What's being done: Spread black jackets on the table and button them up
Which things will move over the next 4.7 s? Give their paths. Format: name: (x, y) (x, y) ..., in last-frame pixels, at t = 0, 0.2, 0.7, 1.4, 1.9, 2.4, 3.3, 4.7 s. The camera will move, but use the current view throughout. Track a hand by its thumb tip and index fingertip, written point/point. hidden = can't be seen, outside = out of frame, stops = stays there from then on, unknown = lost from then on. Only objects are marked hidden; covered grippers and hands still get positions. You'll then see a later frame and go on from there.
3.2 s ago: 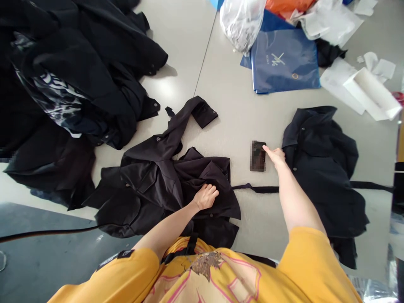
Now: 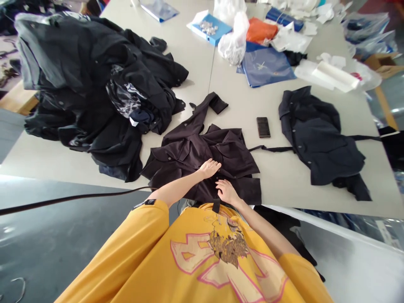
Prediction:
left hand: (218, 169)/(218, 167) (213, 174)/(216, 171) (218, 180)/(218, 179) (215, 181)/(218, 180) (212, 186)/(219, 181) (213, 189)/(219, 183) (218, 182)/(210, 184) (216, 180)/(216, 180)
right hand: (220, 190)/(215, 189) (220, 191)/(215, 190) (220, 193)/(217, 190) (222, 189)/(219, 189) (222, 186)/(220, 188) (227, 172)/(227, 180) (218, 178)/(224, 185) (221, 192)/(216, 190)

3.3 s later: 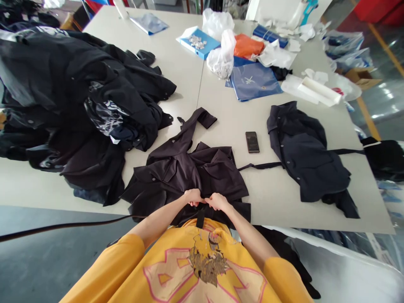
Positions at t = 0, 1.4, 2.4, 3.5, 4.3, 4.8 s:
left hand: (206, 204)/(197, 207) (203, 201)/(204, 201) (197, 206)/(207, 199) (205, 200)/(197, 202) stops
right hand: (206, 200)/(211, 208) (209, 215)/(204, 212) (207, 199)/(210, 210) (263, 154)/(259, 160) (252, 135)/(263, 138) (247, 149)/(245, 155)

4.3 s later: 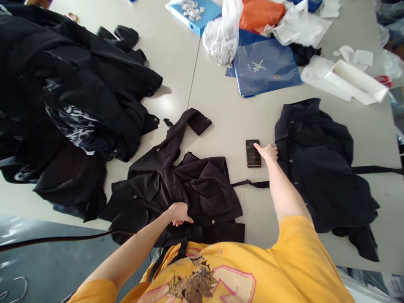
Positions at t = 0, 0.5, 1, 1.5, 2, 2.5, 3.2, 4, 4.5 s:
right hand: (255, 144)/(268, 147) (244, 170)/(242, 174) (190, 221)/(199, 230) stops

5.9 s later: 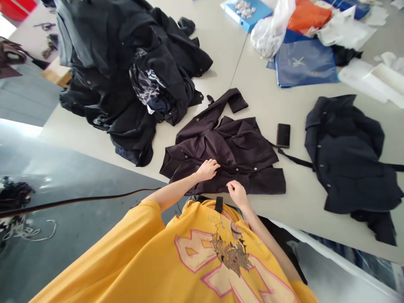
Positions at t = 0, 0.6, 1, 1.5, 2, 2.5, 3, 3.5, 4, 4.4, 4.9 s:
black jacket with metal snap buttons: (220, 151) (214, 155) (215, 156) (215, 156) (208, 157) (208, 153) stops
left hand: (218, 170)/(221, 167) (214, 166)/(216, 166) (216, 169)/(218, 166) (211, 179)/(215, 179) (192, 170)/(194, 162) (205, 174)/(208, 171) unknown
right hand: (229, 184)/(226, 187) (212, 189)/(211, 183) (216, 187)/(213, 182) (216, 185)/(215, 177) (215, 187)/(214, 175) (279, 154)/(275, 155) (297, 135)/(293, 140) (288, 127)/(293, 132) stops

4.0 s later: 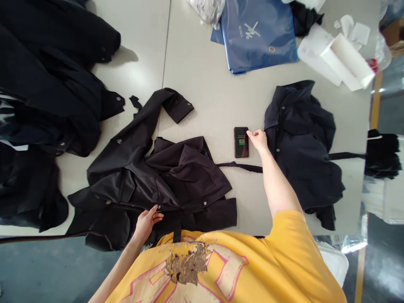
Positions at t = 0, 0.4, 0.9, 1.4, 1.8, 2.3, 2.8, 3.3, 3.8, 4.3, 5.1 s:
black jacket with metal snap buttons: (151, 183) (151, 183) (151, 183) (152, 183) (152, 184) (153, 184) (152, 184) (157, 187) (153, 194) (151, 194) (148, 190)
left hand: (159, 205)/(156, 209) (158, 206)/(156, 209) (161, 206)/(160, 211) (164, 206)/(163, 211) (162, 205)/(163, 212) (162, 205)/(163, 212) (162, 204)/(163, 212) (163, 205)/(164, 213) (157, 205)/(158, 210) (162, 207)/(160, 214) (163, 206)/(157, 216)
right hand: (247, 132)/(253, 136) (248, 133)/(253, 137) (247, 132)/(253, 137) (247, 132)/(252, 137) (246, 132)/(253, 136) (243, 144)/(250, 142) (242, 147)/(250, 144) (244, 154)/(243, 155) (168, 236)/(167, 238) (169, 225)/(167, 228) (242, 173)/(237, 176)

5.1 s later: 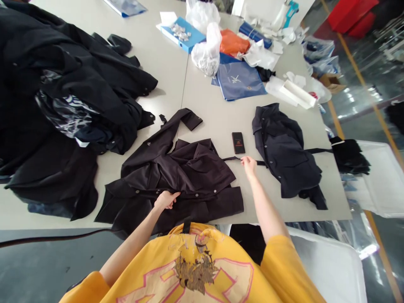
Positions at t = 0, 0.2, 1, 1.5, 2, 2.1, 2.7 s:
right hand: (242, 156)/(239, 161) (248, 148)/(251, 153) (243, 149)/(247, 151) (239, 151)/(244, 148) stops

